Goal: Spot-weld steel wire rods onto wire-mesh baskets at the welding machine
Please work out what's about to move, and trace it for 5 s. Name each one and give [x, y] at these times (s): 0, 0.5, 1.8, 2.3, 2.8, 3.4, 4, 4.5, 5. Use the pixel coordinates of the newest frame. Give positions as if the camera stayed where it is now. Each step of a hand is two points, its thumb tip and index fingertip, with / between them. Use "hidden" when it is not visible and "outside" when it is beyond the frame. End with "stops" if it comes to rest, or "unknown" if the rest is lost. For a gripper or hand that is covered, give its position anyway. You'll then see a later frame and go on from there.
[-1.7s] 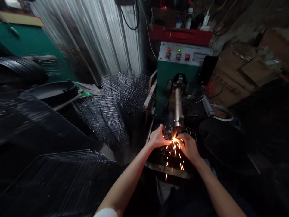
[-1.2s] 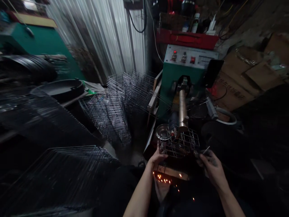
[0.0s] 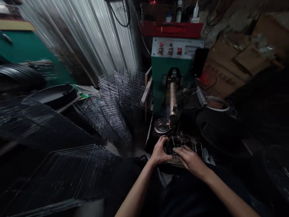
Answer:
wire-mesh basket: [183, 149] [184, 144] [182, 133] [179, 131] [175, 131] [175, 133] [176, 151] [185, 143] [185, 139]
bunch of short steel rods: [178, 149] [178, 144] [173, 133] [175, 130] [174, 130] [190, 142] [166, 154] [174, 144] [173, 140]
left hand: [174, 156]/[170, 141] [174, 151]/[170, 138] [172, 139]/[168, 127] [171, 134]/[166, 123] unknown
right hand: [180, 155]/[172, 150] [180, 150]/[170, 145] [174, 136]/[171, 134] [175, 130]/[174, 131] [176, 129]/[176, 130] [194, 144]/[192, 142] [167, 158]/[163, 158] [178, 150]/[169, 145] [176, 143]/[169, 141]

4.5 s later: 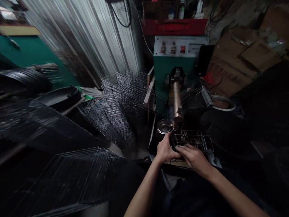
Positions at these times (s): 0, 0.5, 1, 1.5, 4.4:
wire-mesh basket: [191, 146] [190, 141] [186, 136] [187, 135] [177, 142]
bunch of short steel rods: [179, 148] [178, 143] [178, 135] [177, 135] hidden
left hand: [180, 154]/[172, 132] [180, 149]/[173, 129] [177, 140]/[170, 124] unknown
right hand: [183, 154]/[174, 148] [181, 147]/[173, 144] [179, 137]/[176, 133] [178, 136]/[177, 129] [260, 192]/[266, 202]

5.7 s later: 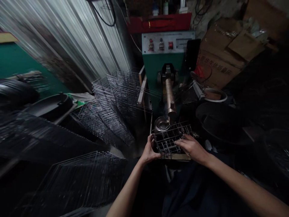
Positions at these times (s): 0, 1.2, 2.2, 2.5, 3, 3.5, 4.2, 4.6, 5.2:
wire-mesh basket: [173, 139] [166, 131] [174, 148] [177, 153] [175, 141] [173, 136] [169, 127] [168, 127] [175, 155]
bunch of short steel rods: [180, 142] [176, 123] [194, 147] [178, 156] [177, 143] [175, 134] [175, 125] [200, 130] [199, 158]
left hand: [164, 155]/[155, 134] [160, 137]/[153, 125] [160, 160]/[156, 135] [170, 158]/[166, 134] [171, 149]/[166, 129] [171, 141]/[165, 125] [168, 127]/[162, 113] [158, 138]/[148, 122] [164, 162]/[159, 137]
right hand: [181, 145]/[174, 143] [177, 126]/[175, 126] [190, 148]/[190, 147] [178, 154]/[176, 155] [182, 147]/[173, 143] [178, 140]/[172, 138] [176, 124]/[176, 125] [197, 133]/[199, 132] [194, 161]/[187, 157]

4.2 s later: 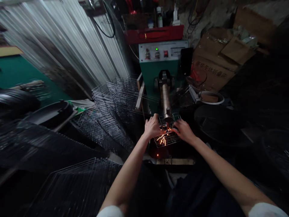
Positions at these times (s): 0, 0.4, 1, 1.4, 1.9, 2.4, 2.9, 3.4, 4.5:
wire-mesh basket: [167, 131] [166, 131] [173, 159] [171, 154] [174, 148] [174, 148] [173, 148] [172, 145] [166, 134]
bunch of short steel rods: [173, 128] [197, 132] [195, 162] [175, 153] [176, 147] [179, 148] [177, 147] [177, 144] [174, 128]
left hand: [166, 131]/[159, 117] [156, 142]/[147, 126] [163, 167]/[158, 141] [168, 161]/[163, 136] [170, 153]/[163, 132] [171, 154]/[163, 133] [171, 154]/[163, 133] [170, 151]/[162, 130] [166, 133]/[157, 117]
right hand: [173, 127]/[174, 129] [194, 136]/[196, 135] [191, 164]/[185, 161] [176, 158]/[170, 155] [181, 152]/[172, 147] [180, 152]/[173, 149] [182, 151]/[173, 148] [180, 148]/[172, 145] [174, 130]/[173, 129]

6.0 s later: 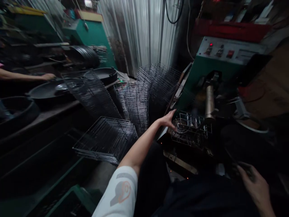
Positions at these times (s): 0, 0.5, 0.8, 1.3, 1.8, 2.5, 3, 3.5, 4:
wire-mesh basket: [191, 128] [189, 141] [193, 155] [194, 148] [194, 144] [194, 140] [191, 135] [193, 132] [194, 128]
bunch of short steel rods: [236, 163] [237, 173] [212, 165] [202, 149] [203, 146] [203, 140] [204, 134] [215, 125] hidden
left hand: [178, 132]/[177, 109] [174, 146]/[172, 125] [183, 158]/[187, 135] [191, 152]/[195, 129] [192, 147]/[195, 126] [194, 142]/[196, 122] [194, 134]/[195, 114] [193, 127]/[194, 108] [187, 112]/[187, 112]
right hand: [237, 166]/[238, 163] [247, 178]/[235, 164] [216, 169]/[208, 164] [204, 155]/[197, 147] [203, 151]/[197, 143] [201, 143]/[198, 138] [201, 134]/[202, 133] [210, 123]/[209, 122] [206, 116]/[205, 118]

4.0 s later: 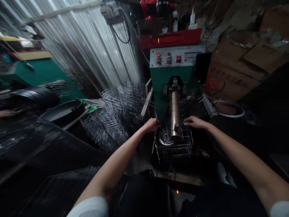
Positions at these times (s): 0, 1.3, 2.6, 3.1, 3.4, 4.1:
wire-mesh basket: [174, 143] hidden [196, 214] stops
bunch of short steel rods: hidden hidden hidden [211, 161] [222, 110] [237, 117]
right hand: [182, 125]/[183, 126] [198, 141]/[198, 138] unknown

